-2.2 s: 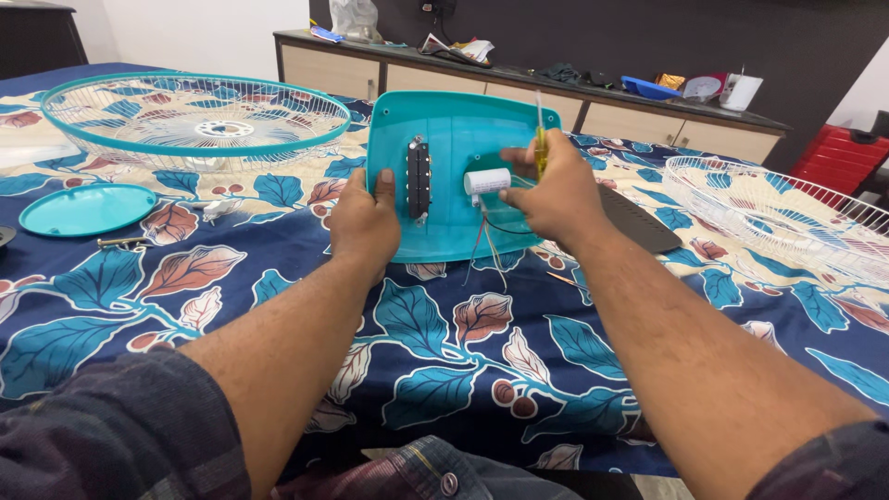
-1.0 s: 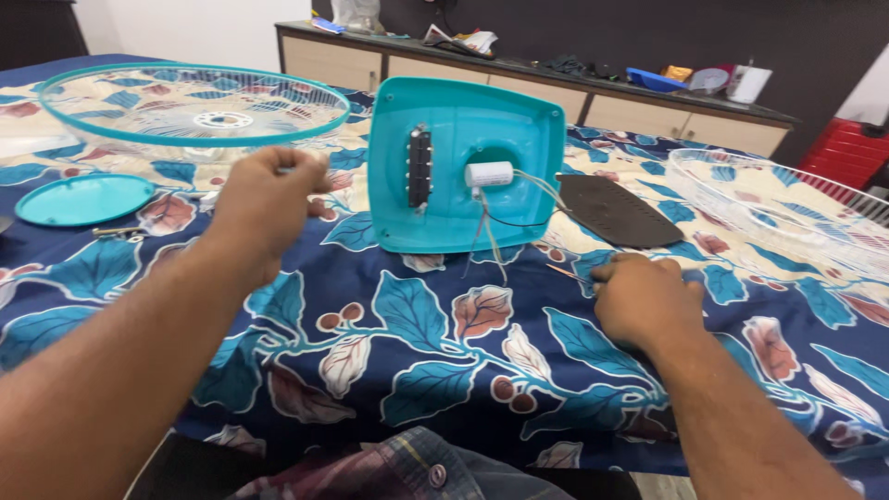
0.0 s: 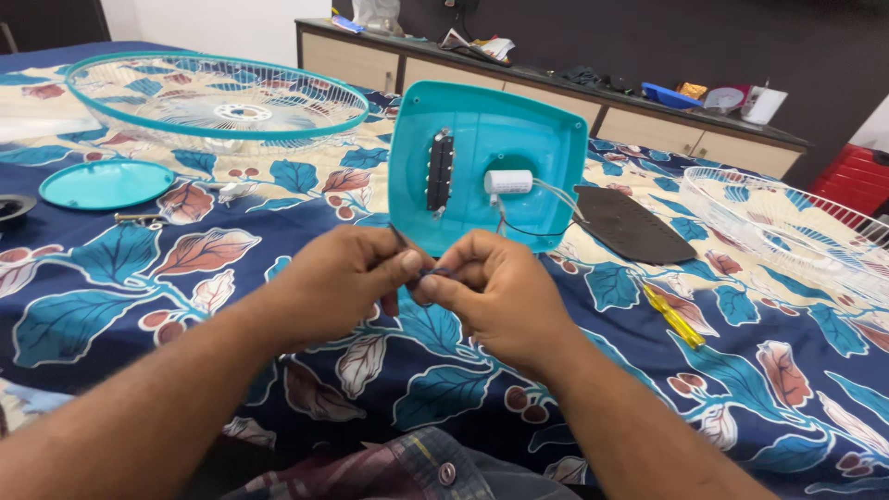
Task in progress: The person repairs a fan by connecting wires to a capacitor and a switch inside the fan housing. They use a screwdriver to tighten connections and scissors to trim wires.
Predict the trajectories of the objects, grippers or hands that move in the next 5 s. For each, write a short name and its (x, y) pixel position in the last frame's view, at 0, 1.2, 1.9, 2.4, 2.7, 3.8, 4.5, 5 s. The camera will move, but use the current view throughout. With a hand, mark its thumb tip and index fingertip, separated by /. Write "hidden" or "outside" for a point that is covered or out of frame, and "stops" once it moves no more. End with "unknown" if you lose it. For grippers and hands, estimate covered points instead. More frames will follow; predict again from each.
small scissors: (417, 260) (213, 243) stops
red and white wires: (500, 222) (493, 236) (484, 243) (484, 243) hidden hidden hidden hidden
left hand: (416, 262)/(421, 282) (459, 269)/(447, 253) (477, 233)/(466, 235) (462, 222)/(463, 222) (462, 225)/(458, 224) (457, 221)/(449, 222) (448, 205)/(443, 237) (479, 266)/(469, 260)
right hand: (425, 280)/(440, 277) (498, 242)/(494, 257) (483, 251)/(478, 256) (483, 255)/(492, 241) (465, 243)/(466, 212) (464, 226)/(466, 224) (463, 229)/(464, 223) (506, 203)/(506, 204)

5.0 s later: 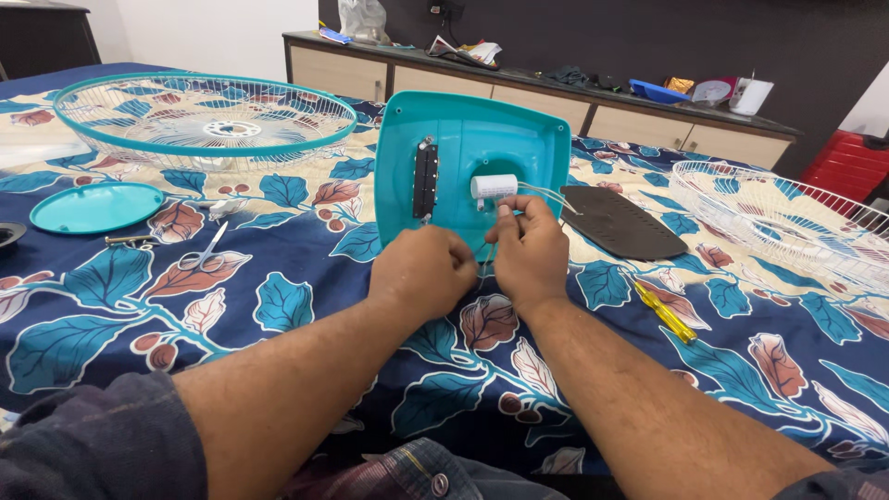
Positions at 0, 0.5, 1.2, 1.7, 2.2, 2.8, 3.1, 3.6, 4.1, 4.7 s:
thin black wire: hidden (502, 227) (463, 221) (466, 225) (462, 224) (543, 241) (537, 240) stops
left hand: (477, 269)/(467, 264) (444, 215)/(439, 221) (456, 220)/(451, 224) (446, 219)/(440, 222) (439, 208)/(429, 201) (426, 216)/(382, 183) (424, 213)/(386, 186) (413, 197)/(377, 161) (443, 214)/(435, 215) (439, 215)/(432, 216)
right hand: (502, 206)/(502, 207) (538, 203)/(535, 203) (473, 222)/(475, 222) (465, 232)/(470, 220) (463, 231)/(463, 223) (456, 215)/(456, 212) (451, 211)/(452, 208) (449, 213)/(451, 210) (440, 228)/(445, 225) (440, 231)/(443, 226)

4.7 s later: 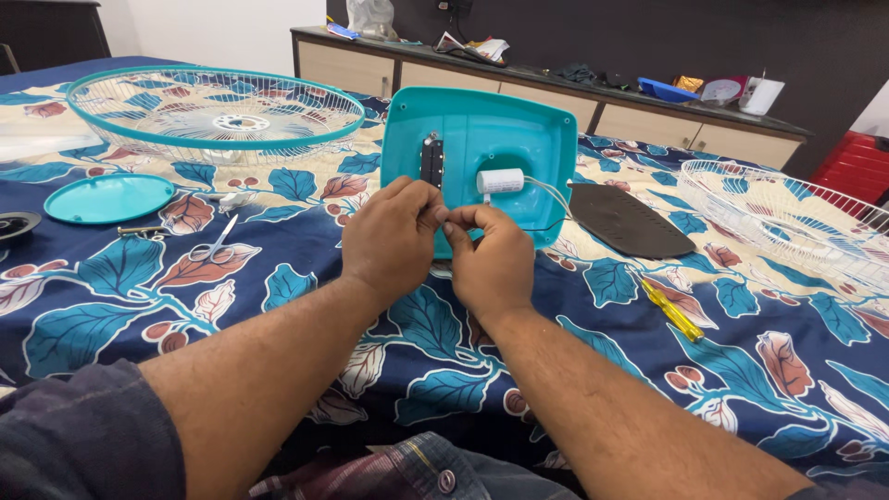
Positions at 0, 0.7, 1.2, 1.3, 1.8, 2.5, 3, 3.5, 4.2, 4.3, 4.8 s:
small scissors: (217, 246) (225, 224) (397, 211) (416, 227) (429, 230) (458, 228) stops
left hand: (445, 207)/(437, 208) (233, 251)/(210, 242) (396, 230)/(407, 229) (400, 220)/(428, 229) (444, 246)/(450, 251) (471, 262)/(465, 243) stops
right hand: (445, 224)/(449, 220) (456, 222)/(461, 218) (458, 221)/(463, 219) (458, 221)/(463, 219) (456, 218)/(459, 213) (466, 215)/(463, 208) stops

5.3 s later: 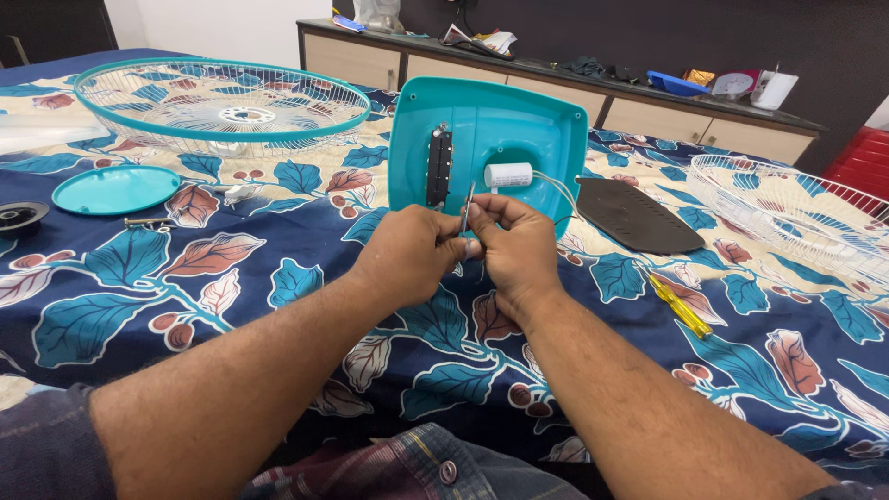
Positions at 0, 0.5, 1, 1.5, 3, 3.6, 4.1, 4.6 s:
small scissors: (465, 219) (413, 205) (278, 209) (279, 226) stops
left hand: (476, 249)/(472, 242) (411, 217)/(413, 197) (261, 236)/(272, 219) (263, 211)/(289, 194) (432, 213)/(428, 216) (411, 176)/(360, 155) (427, 198)/(389, 167) (412, 181)/(406, 182)
right hand: (470, 207)/(466, 202) (469, 208)/(466, 204) (467, 210)/(469, 208) (459, 217)/(460, 213) (449, 229)/(451, 220) (476, 212)/(478, 209) (465, 207)/(469, 205) (471, 192)/(474, 194)

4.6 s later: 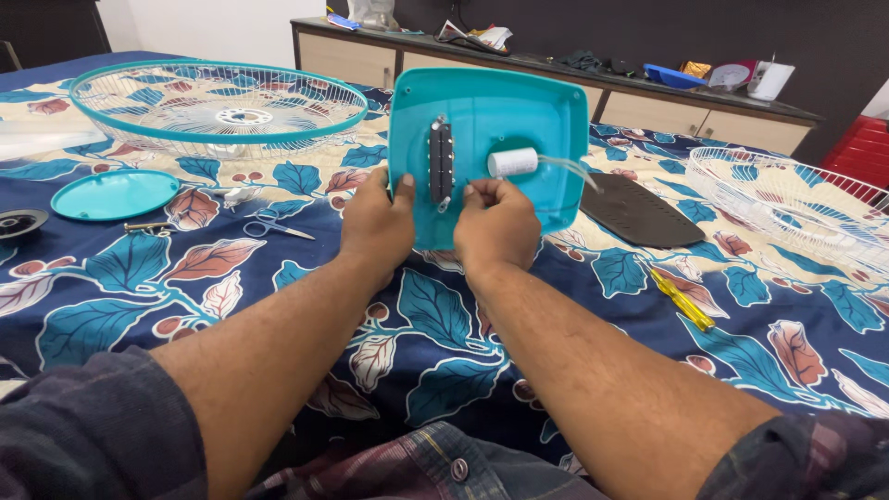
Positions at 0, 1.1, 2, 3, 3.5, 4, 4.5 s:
teal fan base housing: (486, 157) (479, 135) (480, 140) (479, 143) (487, 157) (489, 159) (493, 162)
thin black wire: (556, 212) (551, 170) (548, 179) (547, 184) (564, 207) (561, 211) (563, 217)
right hand: (467, 188)/(470, 190) (455, 176)/(458, 173) (455, 186)/(455, 182) (457, 187)/(465, 182) (464, 190)/(464, 197) stops

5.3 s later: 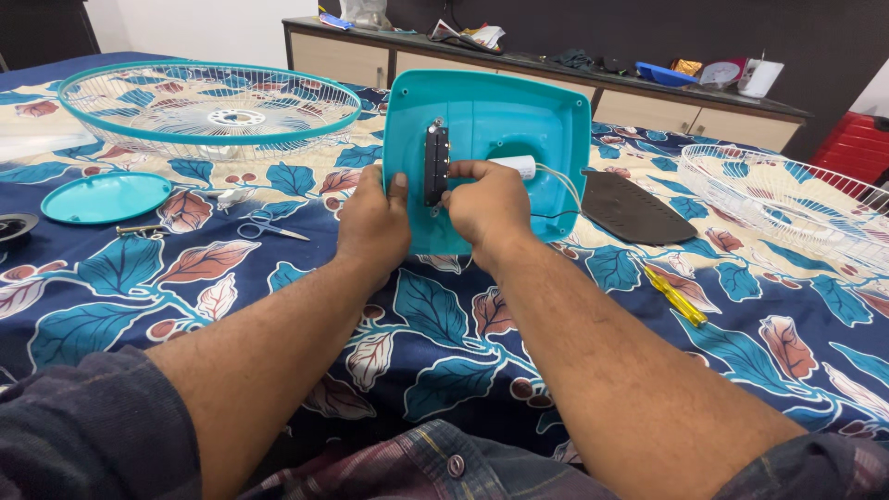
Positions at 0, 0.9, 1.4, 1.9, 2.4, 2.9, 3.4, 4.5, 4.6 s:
teal fan base housing: (485, 162) (485, 161) (490, 166) (490, 163) (473, 164) (469, 166) stops
thin black wire: (551, 215) (549, 218) (547, 228) (545, 226) (516, 224) (516, 224) (516, 224) hidden hidden
red and white wires: hidden hidden hidden hidden hidden (471, 233) (473, 227) (478, 212) (476, 213)
left hand: (401, 176)/(392, 178) (400, 176)/(392, 181) (403, 175)/(391, 175) (406, 177)/(391, 172) (381, 170)/(369, 173) (387, 156)/(351, 133) (465, 232)/(445, 226) (478, 222)/(459, 222) (478, 218)/(459, 222)
right hand: (443, 197)/(445, 173) (443, 198)/(449, 198) (445, 195)/(448, 200) (452, 192)/(454, 198) (477, 187)/(486, 186) (613, 200)/(592, 217) (591, 189)/(564, 216) (486, 222)/(481, 207) (481, 224)/(480, 214)

